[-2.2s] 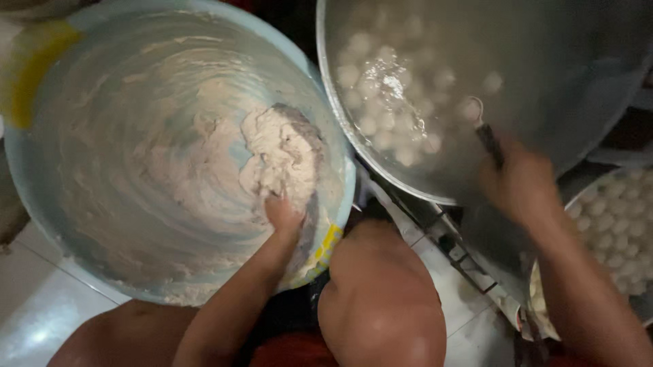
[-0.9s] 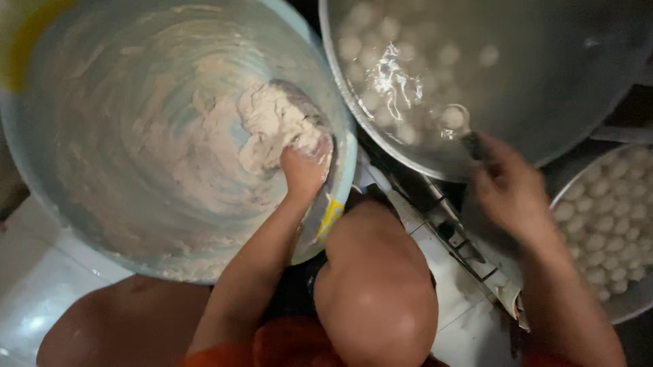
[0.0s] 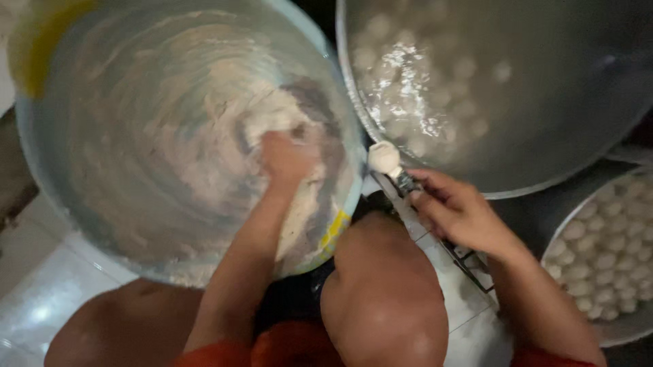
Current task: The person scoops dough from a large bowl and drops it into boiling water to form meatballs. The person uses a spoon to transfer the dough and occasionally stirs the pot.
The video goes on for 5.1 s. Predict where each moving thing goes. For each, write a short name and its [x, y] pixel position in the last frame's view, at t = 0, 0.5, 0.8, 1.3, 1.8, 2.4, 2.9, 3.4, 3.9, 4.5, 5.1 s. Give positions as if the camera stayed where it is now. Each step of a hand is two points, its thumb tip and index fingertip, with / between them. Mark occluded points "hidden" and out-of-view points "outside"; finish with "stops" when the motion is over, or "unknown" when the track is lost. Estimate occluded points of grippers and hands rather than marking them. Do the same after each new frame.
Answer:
black-handled scoop spoon: [399, 175] [527, 122] [414, 164] [407, 164] [468, 140] [395, 171] [537, 111] [375, 168] [477, 123] [377, 166] [508, 87]
pale meatball dough: [284, 127] [295, 127] [297, 130] [294, 123] [294, 129] [287, 117] [308, 126] [296, 124] [302, 124] [296, 122] [296, 133]
left hand: [309, 136]/[299, 133] [336, 155]/[335, 147] [358, 154]/[349, 165] [340, 143]/[331, 150] [355, 155]/[347, 161] [336, 137]/[319, 141] [328, 138]/[324, 129] [366, 161]/[359, 157] [334, 135]/[323, 136] [366, 161]/[360, 153] [314, 164]/[305, 144]
right hand: [419, 197]/[408, 174] [528, 145]/[534, 120] [436, 187]/[426, 171] [427, 188]/[415, 159] [479, 170]/[474, 147] [416, 191]/[404, 167] [528, 134]/[538, 118] [391, 188]/[385, 157] [481, 153]/[486, 116] [392, 192]/[385, 154] [509, 112]/[521, 82]

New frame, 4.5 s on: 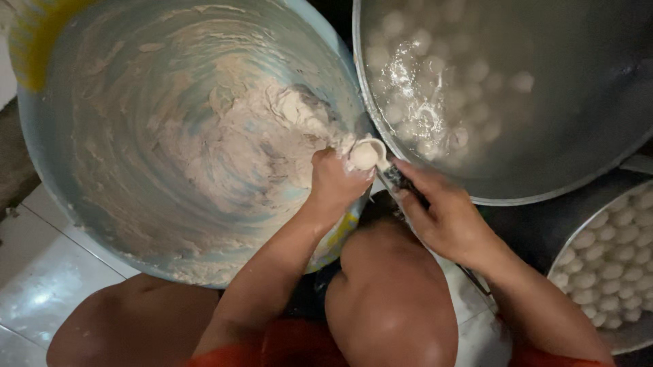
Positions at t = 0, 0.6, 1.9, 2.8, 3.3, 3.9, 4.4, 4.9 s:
black-handled scoop spoon: [387, 169] [522, 90] [486, 105] [446, 106] [518, 62] [377, 152] [482, 63] [376, 157]
pale meatball dough: [304, 120] [302, 130] [303, 119] [294, 118] [318, 128] [299, 125] [321, 138] [294, 126]
left hand: [373, 162]/[368, 154] [319, 163]/[311, 142] [342, 136]/[341, 134] [313, 106]/[291, 117] [346, 127]/[342, 136] [354, 139]/[345, 138] [354, 135]/[342, 141] [361, 146]/[355, 140]
right hand: [401, 196]/[395, 157] [521, 117]/[535, 86] [491, 131]/[499, 102] [460, 137]/[451, 107] [517, 109]/[521, 93] [402, 170]/[387, 149] [483, 94]/[481, 75] [396, 176]/[382, 153]

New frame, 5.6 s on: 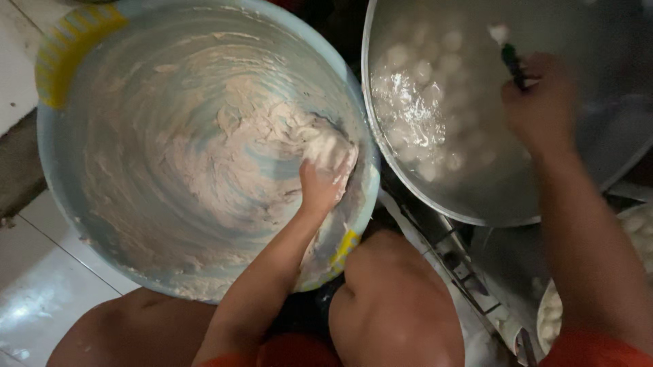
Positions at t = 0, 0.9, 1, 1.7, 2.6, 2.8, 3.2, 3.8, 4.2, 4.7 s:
black-handled scoop spoon: [509, 55] [415, 155] [444, 130] [389, 179] [447, 142] [396, 175] [407, 163] [426, 163] [380, 197] [390, 186]
pale meatball dough: [318, 145] [303, 136] [300, 134] [305, 144] [325, 156] [330, 160] [307, 144] [323, 156] [312, 153] [309, 149]
left hand: [343, 163]/[346, 153] [342, 152]/[338, 156] [340, 151]/[336, 154] [377, 171]/[371, 168] [354, 157]/[354, 151] [365, 166]/[364, 162] [345, 156]/[335, 158] [361, 166]/[363, 167] [364, 181]/[356, 174] [330, 166]/[323, 168]
right hand: [512, 84]/[532, 65] [437, 180]/[424, 150] [456, 167]/[447, 135] [409, 201]/[399, 172] [473, 168]/[466, 155] [423, 200]/[414, 176] [432, 186]/[415, 164] [449, 190]/[439, 163] [405, 218]/[389, 195] [420, 214]/[408, 184]

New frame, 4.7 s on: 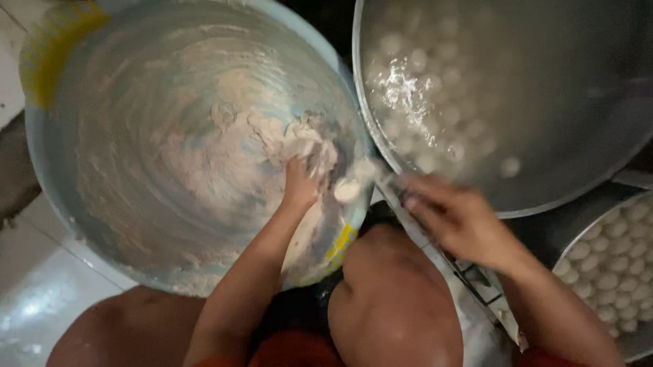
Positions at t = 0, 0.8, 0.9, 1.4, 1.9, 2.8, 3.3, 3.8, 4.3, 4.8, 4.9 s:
black-handled scoop spoon: [386, 179] [380, 185] [419, 153] [545, 83] [376, 190] [482, 122] [383, 177] [466, 118] [537, 67] [425, 153] [391, 176]
pale meatball dough: [306, 143] [300, 141] [301, 142] [314, 144] [302, 143] [315, 142] [298, 142] [327, 141] [286, 157] [313, 148] [315, 149]
left hand: [327, 159]/[321, 162] [346, 161]/[330, 167] [338, 157]/[322, 164] [351, 156]/[347, 164] [365, 180]/[361, 177] [357, 157]/[348, 153] [354, 170]/[348, 162] [313, 113]/[298, 104] [285, 173]/[275, 170] [355, 164]/[355, 158] [361, 167]/[358, 162]
right hand: [417, 207]/[404, 177] [412, 214]/[389, 181] [446, 182]/[429, 146] [538, 112]/[549, 92] [399, 213]/[385, 192] [494, 155]/[494, 138] [409, 192]/[394, 177] [525, 90]/[529, 84] [534, 87]/[543, 73] [445, 174]/[434, 152] [414, 192]/[404, 169]

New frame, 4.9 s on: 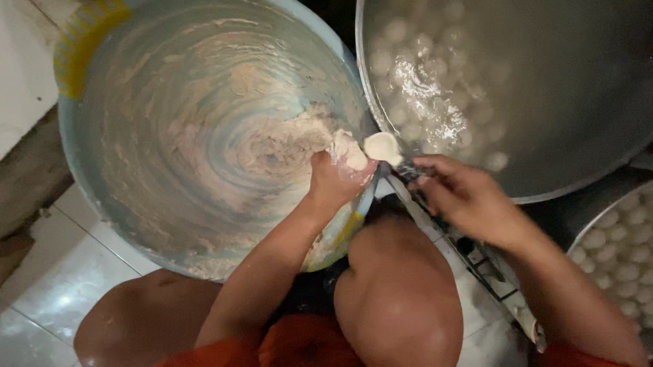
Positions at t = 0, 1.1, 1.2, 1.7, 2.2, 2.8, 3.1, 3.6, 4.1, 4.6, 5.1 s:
black-handled scoop spoon: [401, 165] [391, 171] [388, 180] [400, 179] [383, 177] [538, 114] [474, 138] [397, 181] [527, 131] [390, 186] [538, 119]
pale meatball dough: [326, 141] [312, 136] [310, 136] [312, 136] [312, 134] [325, 138] [330, 141] [323, 131] [323, 139] [316, 131] [320, 141]
left hand: [372, 158]/[368, 153] [382, 167]/[373, 158] [380, 168]/[373, 160] [342, 151]/[341, 151] [374, 169]/[370, 160] [347, 148]/[338, 143] [366, 152]/[354, 162] [361, 154]/[355, 148] [355, 156]/[347, 161] [379, 170]/[370, 160] [345, 167]/[342, 157]
right hand: [424, 181]/[414, 159] [410, 196]/[402, 162] [408, 205]/[399, 173] [417, 203]/[408, 174] [398, 199]/[392, 168] [547, 140]/[557, 123] [483, 165]/[482, 149] [419, 197]/[408, 177] [529, 160]/[533, 140] [411, 206]/[400, 181] [546, 150]/[555, 124]

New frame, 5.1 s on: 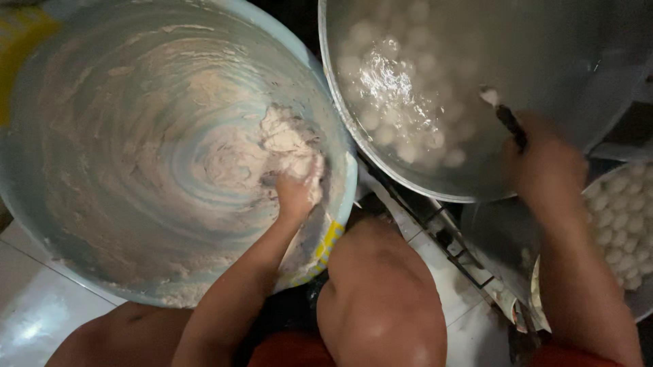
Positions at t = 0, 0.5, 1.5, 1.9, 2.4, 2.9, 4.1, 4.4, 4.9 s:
black-handled scoop spoon: [503, 112] [378, 175] [402, 170] [368, 187] [520, 119] [371, 175] [364, 181] [385, 163] [527, 73]
pale meatball dough: [291, 146] [295, 146] [294, 147] [286, 139] [293, 138] [294, 140] [286, 138] [279, 124] [297, 139]
left hand: [319, 171]/[315, 160] [353, 168]/[346, 171] [348, 170]/[342, 170] [342, 177]/[338, 171] [325, 154]/[321, 149] [351, 169]/[346, 167] [351, 176]/[350, 168] [315, 149]/[299, 141] [327, 144]/[319, 147]
right hand: [512, 143]/[519, 116] [398, 197]/[392, 174] [419, 196]/[413, 166] [387, 206]/[374, 183] [520, 142]/[528, 114] [382, 200]/[378, 166] [379, 207]/[373, 171] [408, 185]/[393, 158] [529, 96]/[541, 83]

